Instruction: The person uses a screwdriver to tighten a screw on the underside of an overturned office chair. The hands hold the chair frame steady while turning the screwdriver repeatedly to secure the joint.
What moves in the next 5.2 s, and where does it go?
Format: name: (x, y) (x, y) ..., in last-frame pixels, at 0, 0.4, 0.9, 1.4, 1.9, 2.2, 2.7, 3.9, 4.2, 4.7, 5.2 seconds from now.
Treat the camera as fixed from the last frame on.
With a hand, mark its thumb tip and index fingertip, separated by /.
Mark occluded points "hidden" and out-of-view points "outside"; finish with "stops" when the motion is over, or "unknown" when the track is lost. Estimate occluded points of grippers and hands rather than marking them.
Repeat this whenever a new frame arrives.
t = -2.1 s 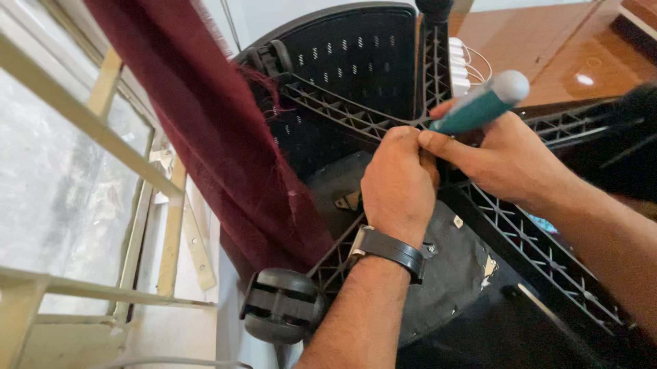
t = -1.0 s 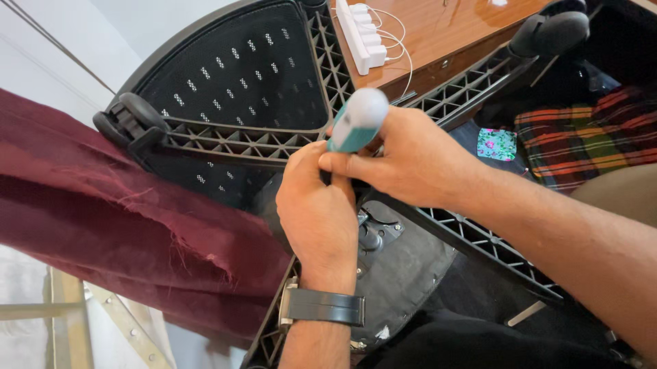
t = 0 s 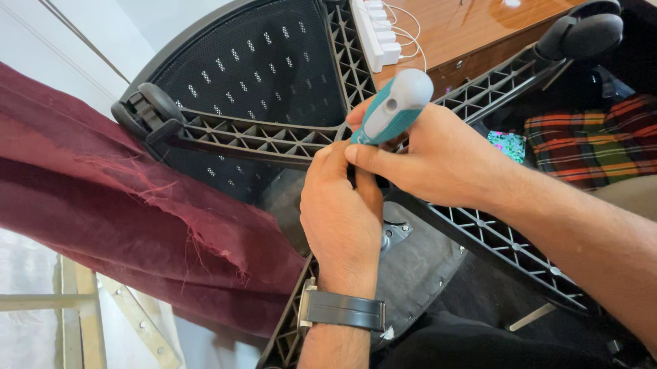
teal and grey screwdriver: (390, 110) (383, 111) (380, 114) (374, 102) (395, 99) (366, 97) (349, 101) (374, 102) (375, 115) (386, 95) (380, 100)
right hand: (356, 155)/(356, 128) (355, 159)/(348, 132) (353, 157)/(353, 137) (355, 150)/(368, 127) (357, 145)/(364, 127) (353, 145)/(358, 122) (359, 155)/(352, 123) (355, 150)/(359, 127) (349, 158)/(347, 125) (356, 149)/(356, 129) (348, 149)/(342, 122)

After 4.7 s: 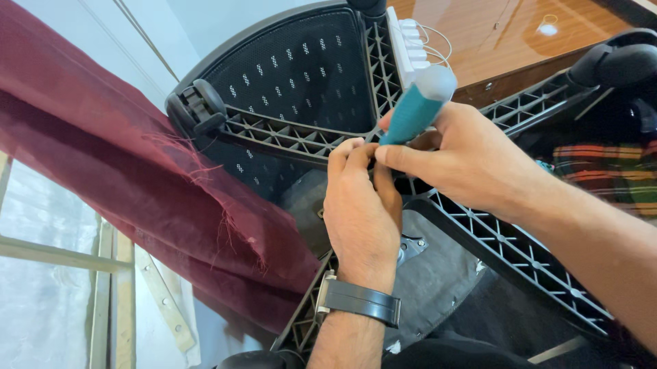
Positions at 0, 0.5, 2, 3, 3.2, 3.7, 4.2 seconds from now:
teal and grey screwdriver: (416, 107) (410, 110) (404, 124) (417, 112) (407, 116) (401, 111) (397, 123)
right hand: (384, 155)/(384, 137) (376, 154)/(372, 129) (373, 165)/(374, 135) (390, 162)/(407, 162) (372, 165)/(367, 135) (372, 158)/(364, 131) (370, 164)/(365, 135)

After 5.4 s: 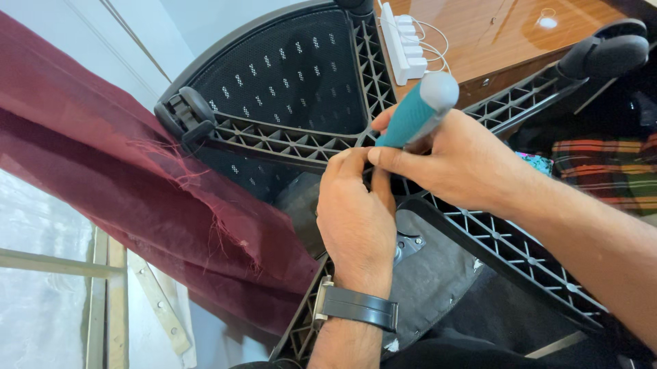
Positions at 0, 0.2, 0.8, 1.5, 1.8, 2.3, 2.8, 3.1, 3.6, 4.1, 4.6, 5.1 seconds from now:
teal and grey screwdriver: (416, 112) (394, 107) (407, 115) (401, 124) (405, 129) (403, 130) (411, 117) (399, 120) (393, 120) (386, 120) (414, 120) (421, 117)
right hand: (376, 157)/(380, 136) (376, 156)/(365, 130) (373, 161)/(367, 118) (384, 170)/(383, 145) (379, 170)/(365, 128) (381, 171)/(369, 141) (382, 165)/(392, 146) (379, 160)/(371, 138) (381, 165)/(382, 146) (384, 162)/(390, 141) (381, 165)/(383, 145) (388, 163)/(391, 148)

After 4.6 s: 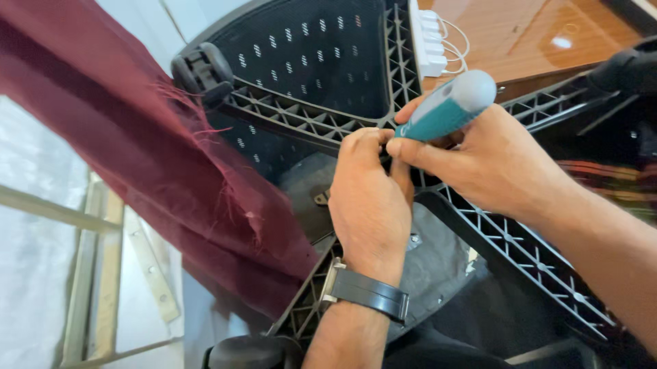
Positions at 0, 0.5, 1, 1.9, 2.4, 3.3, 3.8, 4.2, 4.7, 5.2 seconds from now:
left hand: (398, 152)/(390, 140) (406, 150)/(399, 140) (404, 154)/(401, 141) (402, 146)/(396, 135) (405, 150)/(406, 140) (400, 150)/(401, 146) (406, 149)/(398, 136) (403, 146)/(395, 133) (402, 148)/(402, 140) (405, 145)/(408, 135)
right hand: (403, 152)/(406, 132) (408, 151)/(411, 137) (408, 158)/(417, 146) (406, 153)/(411, 141) (407, 153)/(417, 148) (409, 153)/(401, 125) (413, 151)/(418, 133) (405, 155)/(412, 126) (408, 149)/(410, 125) (415, 151)/(405, 114)

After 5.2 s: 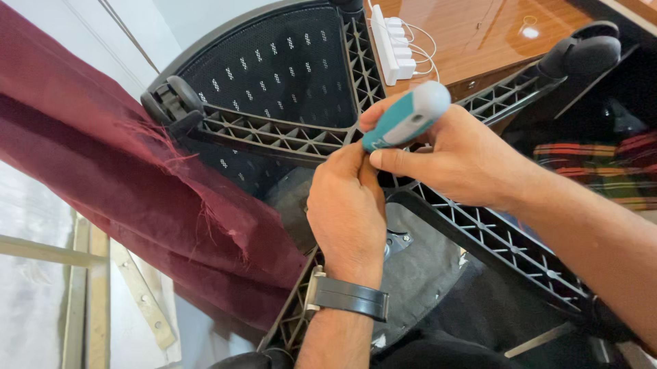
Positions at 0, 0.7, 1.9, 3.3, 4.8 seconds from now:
teal and grey screwdriver: (403, 119) (418, 125) (399, 125) (399, 132) (398, 132)
right hand: (374, 159)/(364, 124) (386, 168)/(384, 130) (383, 163)/(372, 133) (378, 163)/(365, 134) (378, 168)/(373, 135)

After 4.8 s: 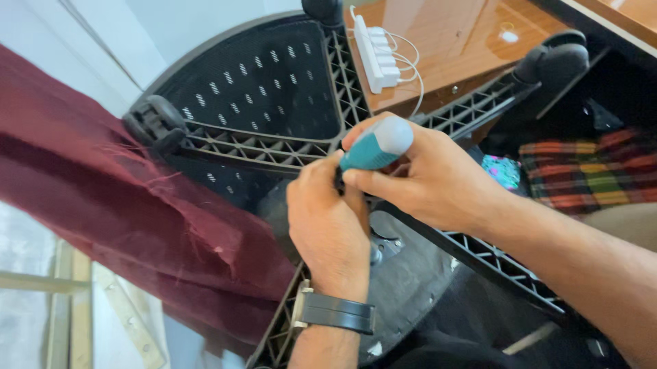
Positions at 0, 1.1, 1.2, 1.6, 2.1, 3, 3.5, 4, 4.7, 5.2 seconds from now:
left hand: (355, 172)/(343, 154) (354, 176)/(347, 158) (355, 178)/(348, 162) (348, 175)/(347, 171) (357, 174)/(344, 154) (354, 173)/(346, 158) (356, 176)/(345, 160) stops

